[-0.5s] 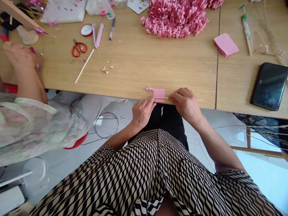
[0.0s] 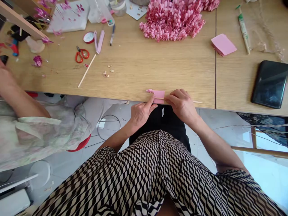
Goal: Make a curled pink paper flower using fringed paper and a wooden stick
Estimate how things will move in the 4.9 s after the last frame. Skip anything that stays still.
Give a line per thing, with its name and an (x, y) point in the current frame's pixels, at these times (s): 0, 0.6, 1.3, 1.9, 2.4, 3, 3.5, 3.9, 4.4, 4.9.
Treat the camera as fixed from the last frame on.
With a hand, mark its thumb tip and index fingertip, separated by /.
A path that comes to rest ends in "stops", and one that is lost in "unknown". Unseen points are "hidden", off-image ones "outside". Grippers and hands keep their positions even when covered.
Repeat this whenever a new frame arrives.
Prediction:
left hand: (156, 105)/(154, 96) (155, 104)/(155, 97) (156, 102)/(157, 94) (157, 101)/(157, 93) (156, 102)/(156, 95) (159, 100)/(157, 93) (159, 100)/(157, 93) (159, 99)/(158, 93) (156, 97)/(157, 92) (156, 92)/(156, 91)
right hand: (168, 98)/(164, 100) (169, 98)/(164, 100) (167, 97)/(164, 97) (170, 97)/(165, 96) (171, 97)/(165, 96) (180, 95)/(171, 89) (180, 95)/(171, 89) (179, 95)/(171, 89) (168, 95)/(168, 95) (169, 94)/(169, 96)

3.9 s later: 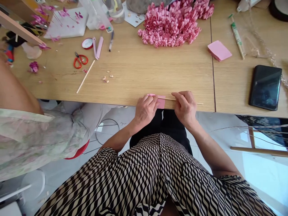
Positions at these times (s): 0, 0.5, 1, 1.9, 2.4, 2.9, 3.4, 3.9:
thin wooden stick: (176, 100) (176, 101) (176, 101) (178, 101) (179, 101) (181, 103) (181, 104) (177, 105)
left hand: (159, 104)/(158, 97) (156, 102)/(157, 96) (156, 97)/(156, 96) (155, 97)/(155, 94) (155, 97)/(154, 97) (155, 95)/(154, 96) (155, 95)/(155, 95) (152, 113)/(154, 110)
right hand: (179, 99)/(170, 94) (168, 99)/(168, 100) (169, 98)/(169, 100) (171, 99)/(171, 101) (171, 98)/(171, 101) (174, 100)/(173, 102) (175, 101)/(173, 104) (168, 104)/(169, 106)

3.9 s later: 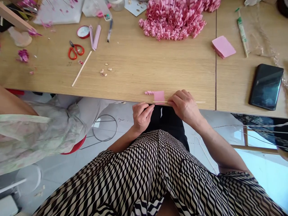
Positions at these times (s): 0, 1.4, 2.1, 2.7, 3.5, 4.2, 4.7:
left hand: (152, 109)/(155, 106) (153, 107)/(156, 104) (153, 106)/(158, 101) (155, 105)/(157, 97) (160, 105)/(158, 97) (165, 104)/(160, 94) (165, 103)/(160, 94)
right hand: (169, 101)/(170, 103) (169, 101)/(170, 103) (169, 100)/(170, 103) (171, 101)/(166, 102) (172, 99)/(165, 98) (175, 97)/(166, 95) (185, 92)/(176, 87)

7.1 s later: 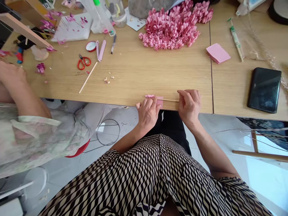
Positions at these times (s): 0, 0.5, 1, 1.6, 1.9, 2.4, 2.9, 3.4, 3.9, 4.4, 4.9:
thin wooden stick: (175, 101) (175, 100) (175, 99) (175, 99) (179, 98) (179, 102) (178, 103) (170, 107) (172, 108) (167, 105) (173, 108)
left hand: (160, 103)/(157, 96) (158, 101)/(158, 94) (154, 96)/(156, 93) (156, 96)/(155, 96) (155, 96)/(155, 95) (155, 96)/(156, 94) (153, 95)/(154, 93) (149, 111)/(151, 110) (150, 110)/(152, 109) (149, 111)/(151, 109) (151, 112)/(153, 110)
right hand: (183, 94)/(177, 92) (170, 99)/(169, 97) (170, 97)/(170, 99) (171, 97)/(170, 99) (175, 97)/(174, 99) (174, 101)/(174, 102) (173, 101)/(172, 103) (167, 105)/(167, 108) (167, 106)/(166, 109) (164, 102)/(157, 101) (170, 106)/(160, 105)

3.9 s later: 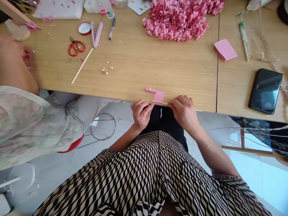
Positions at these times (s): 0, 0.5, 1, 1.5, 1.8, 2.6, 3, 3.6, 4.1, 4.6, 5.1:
thin wooden stick: (176, 106) (171, 102) (177, 106) (178, 108) (178, 107) (178, 108) (177, 106) (178, 105) (178, 102) stops
left hand: (152, 107)/(153, 105) (151, 107)/(153, 106) (153, 108)/(155, 107) (153, 108)/(155, 106) (152, 107)/(154, 105) (153, 107)/(155, 103) (157, 107)/(157, 100) (156, 107)/(156, 100) (161, 103)/(159, 95) (161, 105)/(161, 95) (167, 105)/(161, 95)
right hand: (171, 103)/(169, 106) (168, 99)/(161, 98) (174, 104)/(163, 102) (175, 107)/(163, 105) (175, 106)/(164, 105) (175, 106)/(165, 105) (174, 105)/(165, 103) (172, 103)/(164, 103) (175, 101)/(167, 101) (175, 100)/(167, 101) (185, 93)/(176, 91)

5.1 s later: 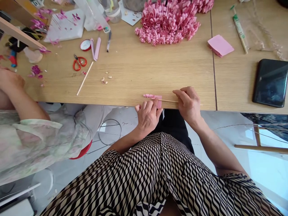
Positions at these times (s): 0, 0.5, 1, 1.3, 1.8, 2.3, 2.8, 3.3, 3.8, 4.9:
left hand: (164, 107)/(158, 97) (165, 106)/(159, 96) (164, 105)/(158, 96) (164, 105)/(158, 96) (163, 104)/(158, 95) (151, 96)/(154, 92) (154, 96)/(154, 95) stops
right hand: (182, 94)/(172, 92) (182, 93)/(173, 91) (182, 93)/(174, 90) (182, 93)/(174, 90) (181, 93)/(173, 91) (169, 98)/(167, 98) (170, 97)/(169, 99) (171, 96)/(169, 99) (171, 96)/(169, 99) (174, 100)/(172, 102)

